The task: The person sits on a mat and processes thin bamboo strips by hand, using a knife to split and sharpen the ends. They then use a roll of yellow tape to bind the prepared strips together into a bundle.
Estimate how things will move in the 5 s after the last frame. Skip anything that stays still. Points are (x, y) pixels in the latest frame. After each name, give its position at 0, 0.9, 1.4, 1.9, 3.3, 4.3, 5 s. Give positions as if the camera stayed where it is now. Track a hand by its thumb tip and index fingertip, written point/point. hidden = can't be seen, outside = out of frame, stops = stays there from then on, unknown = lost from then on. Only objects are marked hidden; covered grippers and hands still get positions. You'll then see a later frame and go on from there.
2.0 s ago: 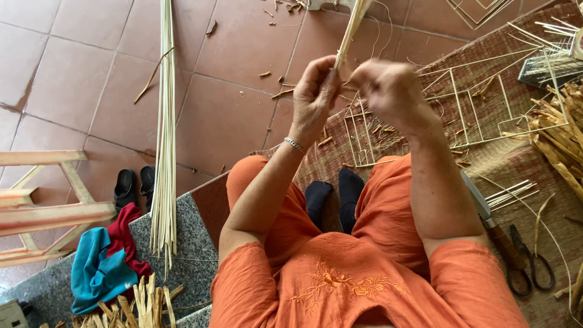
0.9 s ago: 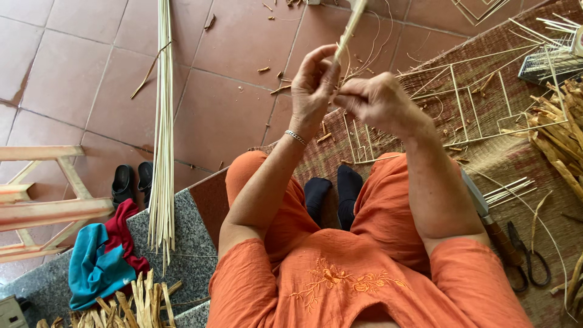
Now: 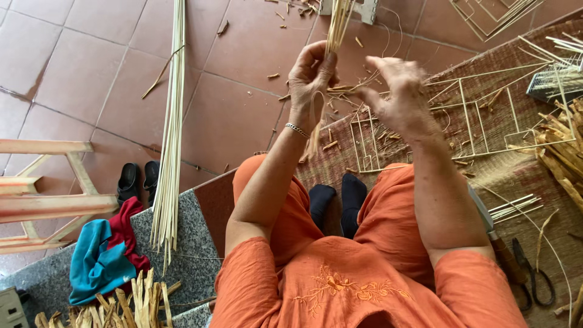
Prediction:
loose bunch of thin bamboo strips: (332, 47) (341, 64) (345, 71) (343, 74) (359, 63) (342, 69) (336, 72)
left hand: (332, 56)/(333, 47) (319, 55)/(320, 40) (309, 54)/(312, 51) (312, 54)/(307, 41) (298, 44)/(299, 36) (296, 44)/(307, 36) (308, 48)/(313, 48)
right hand: (354, 93)/(359, 67) (343, 75)/(340, 77) (348, 73)/(346, 77) (345, 78)/(344, 84) (357, 68)/(355, 70) (346, 74)/(341, 79) (343, 76)/(342, 82)

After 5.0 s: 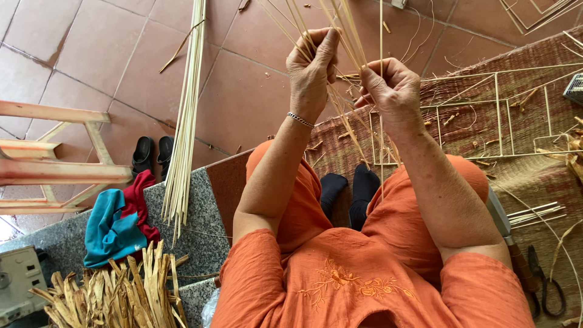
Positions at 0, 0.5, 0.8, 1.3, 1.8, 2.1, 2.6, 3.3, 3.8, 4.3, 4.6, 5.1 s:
loose bunch of thin bamboo strips: (357, 64) (355, 66) (346, 70) (341, 69) (338, 70) (339, 70) (340, 70) (343, 71) (343, 71) (344, 72) stops
left hand: (330, 36)/(334, 37) (322, 33)/(328, 22) (325, 32)/(330, 37) (332, 35)/(333, 28) (328, 33)/(336, 31) (328, 35)/(333, 29) (326, 38)/(332, 37) (330, 37)/(317, 15) (326, 35)/(337, 37) (330, 37)/(341, 28) (334, 39)/(341, 34) (339, 40)/(345, 31)

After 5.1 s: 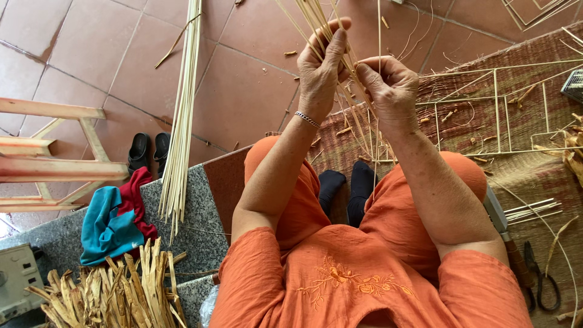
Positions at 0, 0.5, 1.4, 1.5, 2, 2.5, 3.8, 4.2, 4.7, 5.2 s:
loose bunch of thin bamboo strips: (348, 67) (349, 67) (354, 68) (354, 68) (357, 68) (357, 68) (348, 71) (358, 64) (432, 65) (571, 109)
single long bamboo strip: hidden hidden hidden hidden hidden hidden hidden (331, 44) (324, 49) (299, 48)
left hand: (338, 35)/(345, 26) (341, 31)/(348, 25) (335, 30)/(340, 30) (333, 31)/(341, 29) (336, 35)/(341, 33) (333, 33)/(342, 34) (334, 34)/(343, 34) (322, 39)/(332, 30) (276, 28)/(281, 16) (231, 31)/(234, 25)
right hand: (362, 67)/(360, 67) (351, 77)/(343, 68) (361, 69)/(359, 69) (364, 68)/(362, 69) (365, 67)/(362, 70) (365, 66)/(360, 68) (353, 81)/(350, 87) (358, 69)/(358, 76) (445, 29)/(439, 29) outside

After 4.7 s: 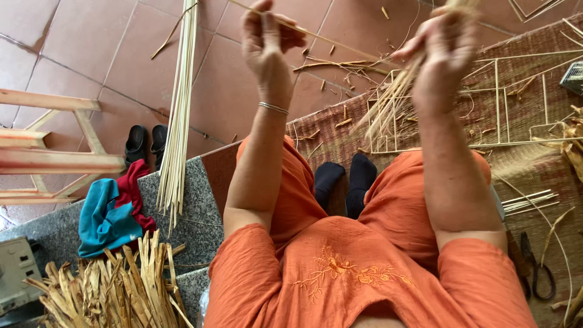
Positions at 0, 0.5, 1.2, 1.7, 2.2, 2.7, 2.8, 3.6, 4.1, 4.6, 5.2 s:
loose bunch of thin bamboo strips: (428, 50) (568, 95) (576, 194) (567, 246) outside stops
single long bamboo strip: (319, 37) (294, 38) (376, 38) (394, 66) (438, 82) (445, 82) (440, 83) (363, 113) (354, 93) (344, 77) (364, 88)
knife with wooden handle: (502, 219) (502, 219) (502, 219) (502, 219) (502, 219) (502, 219) (502, 219) (502, 219) (492, 212) (499, 223) (486, 149)
left hand: (269, 16)/(275, 3) (224, 21)/(227, 15) outside (335, 11)/outside (357, 24)/(359, 16) (346, 13)/outside (342, 13)/(344, 0) (454, 120)/(463, 106) (429, 115)/(431, 115) (427, 111)/(427, 108) (432, 117)/(435, 107)
right hand: (441, 14)/(435, 15) outside (580, 193)/outside (566, 241)/(574, 239) (546, 186)/(556, 162) outside/(580, 186) outside (503, 159)/(506, 159) (476, 183)/(480, 184) (487, 227)/(502, 221) (485, 151)/(465, 109)

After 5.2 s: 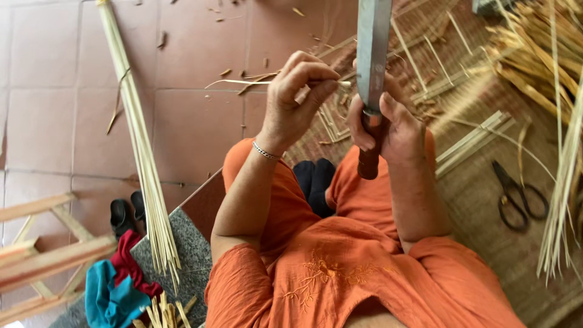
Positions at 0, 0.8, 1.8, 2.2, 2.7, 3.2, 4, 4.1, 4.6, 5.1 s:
single long bamboo strip: (264, 83) (255, 89) (267, 95) (269, 94) (257, 104) (271, 101) (260, 118) (262, 120) (264, 113) (262, 113)
knife with wooden handle: (372, 96) (368, 112) (370, 120) (368, 120) (372, 124) (365, 123) (371, 116) stops
left hand: (336, 83)/(333, 74) (335, 99)/(336, 92) (340, 110)/(338, 104) (340, 110)/(339, 102) (333, 112)/(333, 103) (339, 118)/(336, 113) (337, 118)/(335, 111) (337, 118)/(335, 112) (338, 119)/(335, 113) (330, 114)/(330, 111)
right hand: (389, 95)/(358, 64) (382, 124)/(349, 104) (384, 129)/(355, 114) (382, 127)/(356, 115) (384, 136)/(351, 102) (375, 133)/(350, 114) (382, 129)/(344, 111) (381, 127)/(344, 110) (379, 125)/(346, 109) (379, 128)/(339, 108)

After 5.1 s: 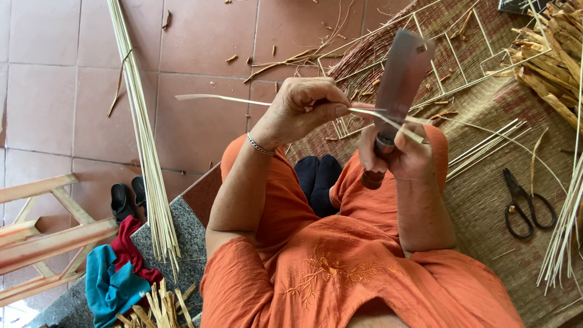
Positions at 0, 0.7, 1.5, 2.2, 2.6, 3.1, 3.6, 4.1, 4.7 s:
single long bamboo strip: (278, 106) (294, 107) (313, 133) (345, 104) (334, 93) (341, 87) (355, 96) (376, 80) (377, 74)
knife with wooden handle: (392, 115) (373, 113) (371, 204) (481, 99) (490, 87) (502, 79) (368, 101) (418, 83) (427, 72)
left hand: (348, 113)/(348, 109) (348, 121)/(345, 120) (332, 170)/(343, 154) (340, 101)/(343, 85) (331, 89)/(329, 86) (336, 85)/(338, 80) (346, 93)/(338, 88) (348, 79)/(348, 77) (348, 75)/(349, 72)
right hand: (398, 131)/(358, 107) (391, 126)/(364, 121) (407, 192)/(366, 181) (506, 98)/(489, 85) (512, 82)/(485, 78) (537, 67)/(505, 57) (384, 109)/(363, 99) (435, 77)/(400, 78) (445, 62)/(413, 62)

